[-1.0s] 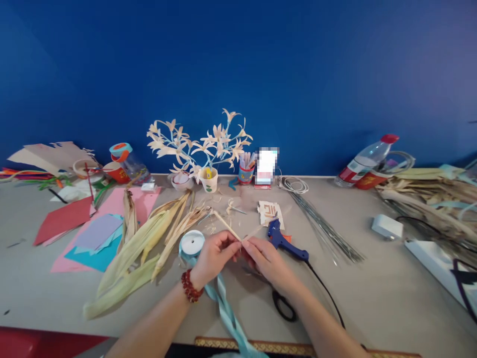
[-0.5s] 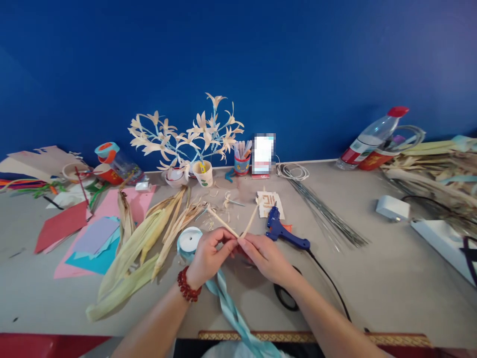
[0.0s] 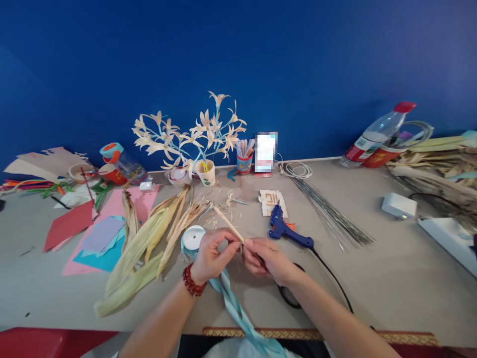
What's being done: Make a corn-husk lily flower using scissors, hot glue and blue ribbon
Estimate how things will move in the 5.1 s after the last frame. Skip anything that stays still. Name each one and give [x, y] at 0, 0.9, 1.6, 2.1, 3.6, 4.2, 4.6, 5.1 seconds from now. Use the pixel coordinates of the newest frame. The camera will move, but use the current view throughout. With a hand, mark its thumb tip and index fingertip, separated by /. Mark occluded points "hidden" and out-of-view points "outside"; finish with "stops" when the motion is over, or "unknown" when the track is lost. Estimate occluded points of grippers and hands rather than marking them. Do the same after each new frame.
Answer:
thin wooden stick: [245, 243] [246, 245] [245, 244] [278, 236] [251, 236] [263, 238] [278, 235] [264, 252]
narrow corn-husk strip: [243, 245] [244, 246] [244, 246] [251, 236] [243, 215] [248, 239] [229, 217] [233, 224]
left hand: [238, 243]/[238, 247] [240, 246]/[239, 249] [239, 246]/[237, 250] [235, 239]/[233, 244] [231, 233]/[231, 237] [236, 239]/[235, 245] [224, 227]/[221, 231] [228, 236]/[227, 237]
right hand: [247, 238]/[258, 262] [247, 241]/[258, 263] [247, 242]/[258, 264] [275, 229]/[285, 257] [251, 234]/[255, 254] [264, 231]/[276, 258] [282, 213]/[282, 234] [247, 243]/[246, 239]

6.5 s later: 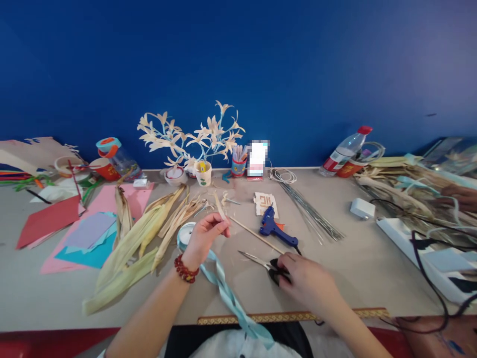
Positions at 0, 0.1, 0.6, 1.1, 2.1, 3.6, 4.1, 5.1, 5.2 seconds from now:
narrow corn-husk strip: [221, 211] [219, 210] [216, 212] [214, 213] [214, 212] [225, 216] [241, 240] [233, 222] [234, 222]
black-handled scissors: [269, 266] [270, 263] [244, 257] [237, 254] [238, 250] [251, 226] [249, 231] [240, 248] [241, 247]
left hand: [227, 223]/[226, 223] [225, 221]/[223, 222] [222, 218]/[220, 222] [221, 219]/[218, 223] [221, 218]/[217, 222] [230, 224]/[229, 226] [241, 242]/[243, 240] [232, 229]/[229, 232] [232, 229]/[230, 232]
right hand: [286, 275]/[282, 270] [284, 272]/[282, 268] [244, 266]/[248, 267] [236, 264]/[242, 263] [232, 259]/[244, 262] [235, 236]/[247, 229] [246, 245]/[253, 237] [238, 259]/[244, 260] [237, 257]/[243, 258]

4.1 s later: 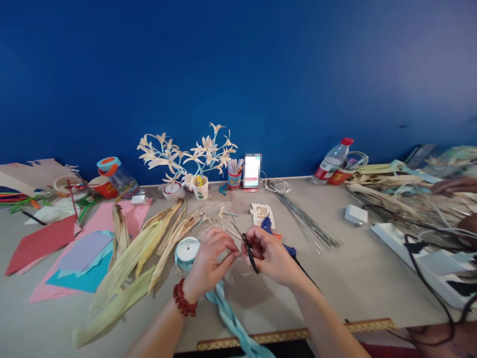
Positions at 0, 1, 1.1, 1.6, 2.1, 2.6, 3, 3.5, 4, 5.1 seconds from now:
narrow corn-husk strip: [239, 253] [231, 235] [231, 235] [230, 234] [230, 235] [230, 235] [236, 245] [239, 249] [224, 227] [241, 238]
black-handled scissors: [246, 244] [239, 261] [239, 261] [238, 261] [238, 261] [239, 260] [253, 249] [257, 240] [252, 243] [256, 234]
left hand: [238, 255]/[240, 253] [230, 242]/[227, 246] [229, 242]/[227, 246] [228, 242]/[226, 245] [229, 242]/[226, 245] [229, 242]/[227, 245] [235, 246]/[232, 250] [227, 243]/[228, 239] [230, 241]/[231, 247] [240, 253]/[240, 260]
right hand: [244, 259]/[251, 249] [237, 273]/[243, 274] [236, 271]/[243, 273] [232, 272]/[243, 274] [232, 271]/[244, 274] [233, 271]/[246, 275] [243, 259]/[254, 258] [243, 253]/[254, 248] [236, 255]/[245, 252] [241, 249]/[250, 238]

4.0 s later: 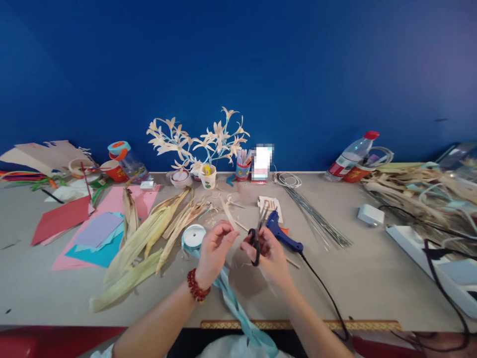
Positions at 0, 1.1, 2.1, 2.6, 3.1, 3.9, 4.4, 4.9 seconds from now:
narrow corn-husk strip: [230, 217] [247, 229] [238, 219] [237, 216] [237, 219] stops
black-handled scissors: [258, 235] [263, 226] [248, 255] stops
left hand: [236, 231]/[237, 237] [246, 243]/[245, 250] [238, 233]/[238, 240] stops
right hand: [241, 245]/[251, 243] [247, 239]/[256, 230] [243, 266]/[250, 266] [239, 266]/[251, 266] stops

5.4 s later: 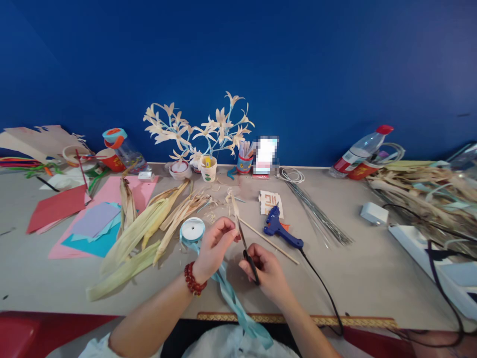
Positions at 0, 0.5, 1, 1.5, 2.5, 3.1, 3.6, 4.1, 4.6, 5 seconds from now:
narrow corn-husk strip: [236, 214] [236, 214] [237, 214] [239, 215] [246, 240] [243, 236] stops
black-handled scissors: [247, 252] [246, 252] [247, 253] [249, 252] [262, 229] [266, 233] [258, 252] [259, 253] [259, 253] [263, 240]
left hand: [237, 228]/[236, 234] [237, 228]/[237, 236] [237, 229]/[237, 237] [239, 230]/[238, 239] [244, 235]/[241, 241] [238, 229]/[238, 232] stops
right hand: [238, 261]/[251, 264] [238, 264]/[251, 265] [240, 264]/[253, 265] [241, 262]/[255, 264] [248, 243]/[257, 232] [246, 240]/[257, 236] [254, 265]/[265, 260] [254, 267]/[266, 262] [254, 266]/[268, 262] [255, 250]/[266, 249]

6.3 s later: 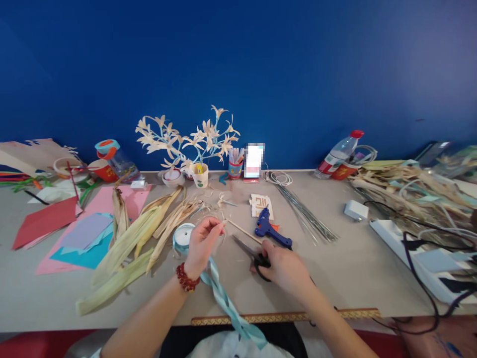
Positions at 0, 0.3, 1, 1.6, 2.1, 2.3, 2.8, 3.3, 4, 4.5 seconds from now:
narrow corn-husk strip: [223, 229] [227, 230] [229, 227] [231, 230] [232, 234] [235, 229] [235, 231] [234, 232] [232, 232] [231, 235]
left hand: [222, 223]/[222, 227] [227, 227]/[226, 233] [219, 227]/[222, 230] [222, 228]/[225, 231] [228, 236]/[229, 240] stops
right hand: [259, 266]/[265, 261] [244, 253]/[247, 247] [243, 228]/[242, 232] [241, 230]/[240, 234] [237, 232]/[236, 235] [250, 224]/[247, 225] [244, 226]/[243, 229] [245, 227]/[243, 229] [241, 232]/[237, 227] [236, 234]/[234, 238]

